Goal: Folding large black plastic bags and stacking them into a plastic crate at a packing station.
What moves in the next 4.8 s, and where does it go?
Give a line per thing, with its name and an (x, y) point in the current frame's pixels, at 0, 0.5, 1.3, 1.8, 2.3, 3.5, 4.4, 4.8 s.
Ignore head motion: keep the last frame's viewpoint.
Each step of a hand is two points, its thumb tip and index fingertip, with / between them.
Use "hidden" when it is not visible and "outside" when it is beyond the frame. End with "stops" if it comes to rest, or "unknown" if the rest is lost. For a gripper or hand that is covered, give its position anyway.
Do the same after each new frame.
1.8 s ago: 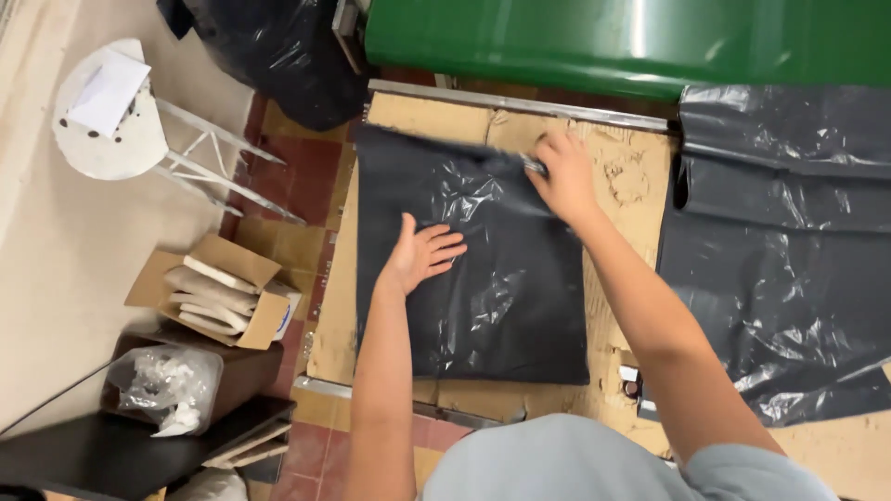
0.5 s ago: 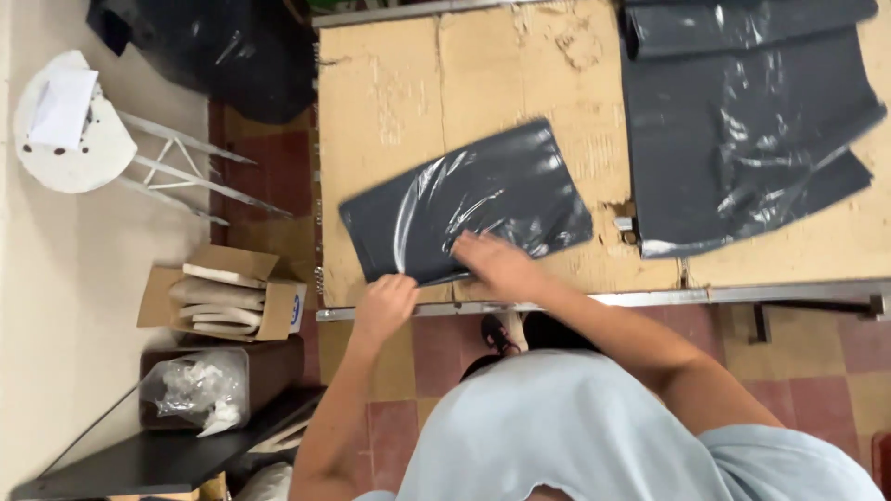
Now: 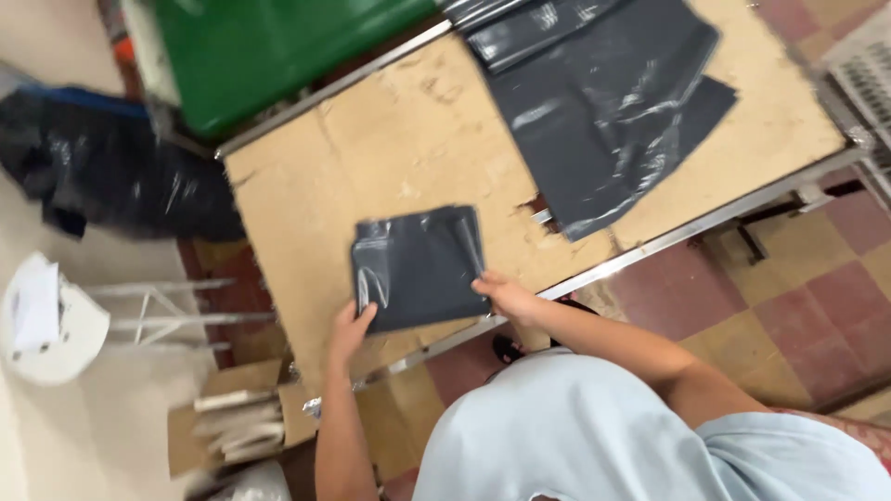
black plastic bag: (599, 97) (567, 75) (596, 84) (689, 205) (576, 144) (583, 138) (599, 190) (605, 188)
left hand: (371, 304)/(363, 303) (563, 214)/(532, 183) (612, 165)/(612, 161) (747, 337)/(732, 331) (464, 143)/(502, 147) (525, 97)/(558, 100) (581, 152)/(561, 130) (603, 237)/(566, 193)
right hand: (471, 280)/(467, 276) (707, 68)/(728, 50) (776, 70)/(739, 54) outside (663, 22)/(661, 20) (644, 16)/outside (655, 129)/(636, 108) (641, 130)/(641, 91)

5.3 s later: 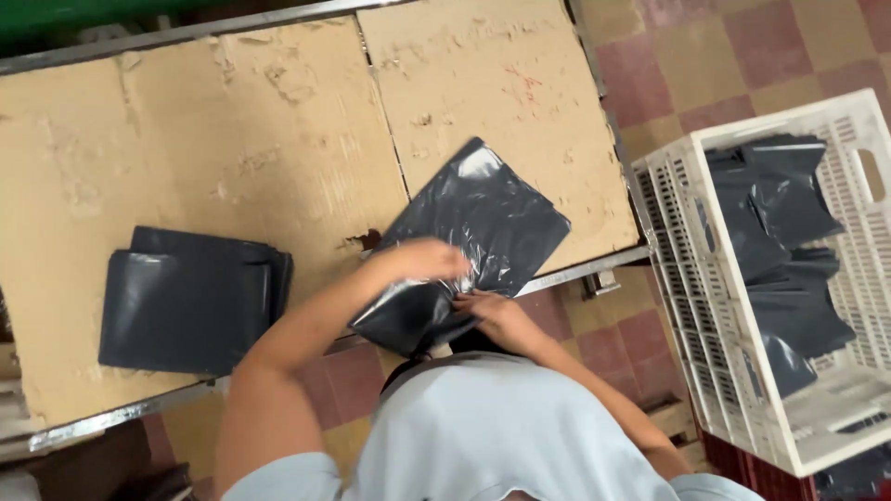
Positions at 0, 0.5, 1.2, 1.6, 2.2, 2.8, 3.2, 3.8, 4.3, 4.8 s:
black plastic bag: (195, 302) (195, 302) (157, 312) (197, 297) hidden hidden hidden hidden hidden hidden
black plastic bag: (466, 244) (490, 220) (478, 216) (490, 209) (236, 273) (244, 277) (237, 292) (614, 212) (712, 202) (716, 200)
left hand: (466, 268)/(459, 286) (436, 199)/(418, 206) (231, 256)/(200, 248) (124, 303)/(123, 299) (91, 321)/(79, 312) (154, 276)/(107, 269) (173, 286)/(156, 278) (602, 268)/(597, 249) (654, 310)/(648, 309) (731, 293)/(720, 271)
right hand: (470, 321)/(461, 312) (532, 263)/(524, 256) (499, 192)/(495, 193) (485, 206)/(486, 205) (196, 254)/(198, 262) (198, 388)/(172, 362) (253, 297)/(266, 232) (724, 290)/(716, 288) (836, 228)/(837, 218) (708, 231)/(737, 197)

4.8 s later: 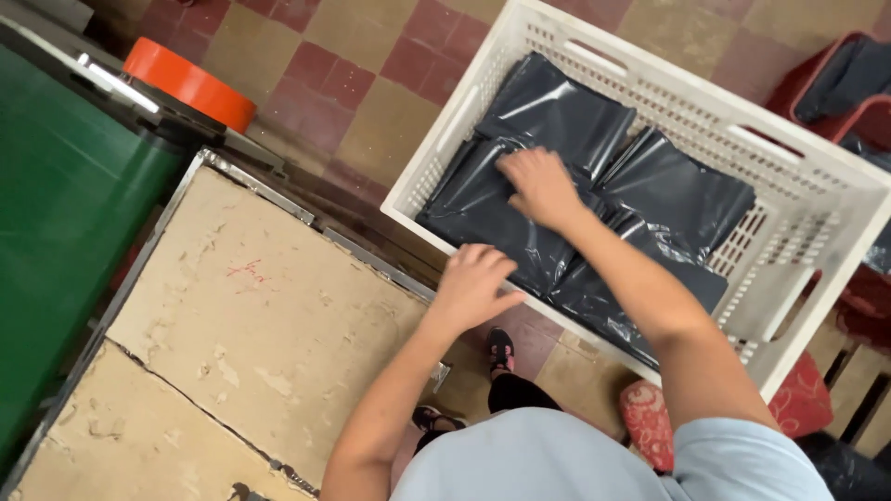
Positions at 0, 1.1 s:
left hand: (523, 296)/(511, 271) (425, 424)/(434, 405)
right hand: (514, 202)/(502, 160) (388, 313)/(377, 296)

